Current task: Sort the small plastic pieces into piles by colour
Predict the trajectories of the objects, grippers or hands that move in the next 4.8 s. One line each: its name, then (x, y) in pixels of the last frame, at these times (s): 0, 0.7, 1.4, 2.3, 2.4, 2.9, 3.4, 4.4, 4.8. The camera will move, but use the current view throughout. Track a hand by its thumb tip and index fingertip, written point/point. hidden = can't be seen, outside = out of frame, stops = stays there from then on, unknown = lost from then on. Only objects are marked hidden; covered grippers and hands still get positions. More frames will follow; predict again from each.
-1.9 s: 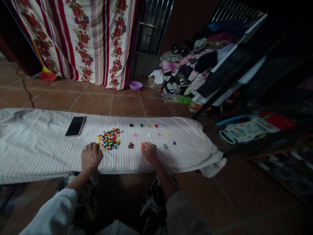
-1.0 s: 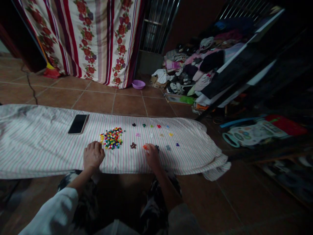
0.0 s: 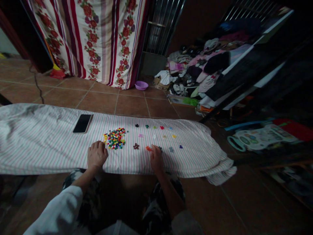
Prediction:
small pink plastic piece: hidden hidden (120, 145) (144, 135) (144, 135) (143, 135) (142, 135) hidden hidden
right hand: (153, 153)/(151, 146) (124, 150)/(120, 146) (120, 148)/(118, 147) (146, 137)/(143, 134) (145, 137)/(142, 134) (145, 137)/(141, 133) (144, 137)/(141, 133) (121, 148)/(119, 147) (121, 149)/(119, 148)

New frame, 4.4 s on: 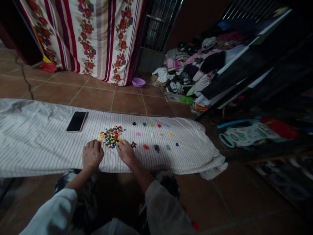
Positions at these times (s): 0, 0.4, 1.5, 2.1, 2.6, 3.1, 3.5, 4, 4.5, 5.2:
small light blue plastic piece: (117, 145) (117, 146) (170, 127) (170, 126) hidden hidden hidden hidden hidden hidden
right hand: (117, 148)/(115, 147) (117, 148)/(115, 147) (173, 128)/(170, 127) (172, 129)/(168, 126) (165, 127)/(162, 124) (130, 134)/(126, 134) (118, 135)/(114, 135) (115, 133)/(113, 134) stops

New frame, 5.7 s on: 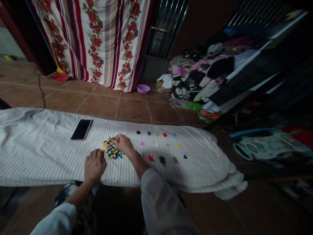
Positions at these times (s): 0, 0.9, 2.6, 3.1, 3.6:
small orange plastic piece: (116, 139) (148, 144) (150, 157) (150, 156) hidden
right hand: (117, 141)/(117, 141) (149, 146)/(147, 145) (153, 157)/(149, 156) (155, 156)/(150, 155) (134, 153)/(129, 152)

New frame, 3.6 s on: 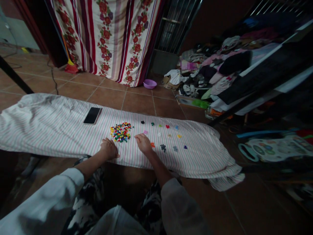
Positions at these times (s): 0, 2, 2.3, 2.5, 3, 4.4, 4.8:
small brown plastic piece: hidden (136, 139) (149, 139) (153, 140) (142, 142) (142, 142) hidden
right hand: (138, 139)/(134, 138) (138, 141)/(134, 139) (147, 141)/(144, 139) (154, 142)/(151, 140) (144, 144)/(141, 143) (144, 146)/(141, 141) (137, 142)/(134, 140)

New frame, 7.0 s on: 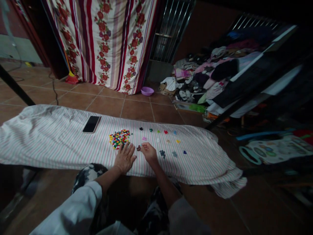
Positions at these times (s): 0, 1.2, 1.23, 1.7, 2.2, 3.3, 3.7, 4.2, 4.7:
small light blue plastic piece: (141, 146) (176, 136) (177, 135) (177, 134) (177, 134) hidden hidden hidden hidden
left hand: (135, 157)/(135, 147) (127, 148)/(126, 140) (127, 148)/(126, 140) (127, 148)/(127, 140) (127, 148)/(128, 140) (121, 147)/(113, 137) (118, 146)/(121, 138) (129, 137)/(132, 133) (125, 138)/(126, 139)
right hand: (142, 146)/(142, 147) (177, 137)/(176, 136) (177, 137)/(176, 136) (179, 135)/(177, 134) (181, 135)/(177, 133) (131, 152)/(127, 152) stops

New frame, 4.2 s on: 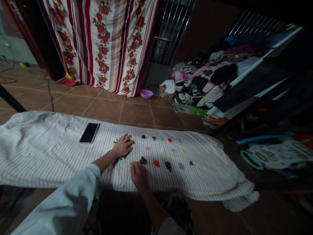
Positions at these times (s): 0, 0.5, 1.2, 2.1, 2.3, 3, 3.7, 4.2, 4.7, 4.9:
small dark plastic piece: hidden hidden hidden hidden hidden hidden hidden (124, 144) (125, 146) (130, 147)
left hand: (131, 147)/(133, 142) (126, 149)/(128, 149) (118, 158)/(115, 145) (120, 167)/(123, 154) (119, 165)/(116, 151) (121, 160)/(121, 150) stops
right hand: (134, 166)/(130, 166) (134, 166)/(130, 166) (134, 166)/(129, 165) (133, 165)/(130, 165) (133, 165)/(129, 165) (133, 166)/(129, 165) (128, 146)/(125, 148) (125, 146)/(124, 147) (127, 145)/(126, 146) (132, 146)/(131, 147)

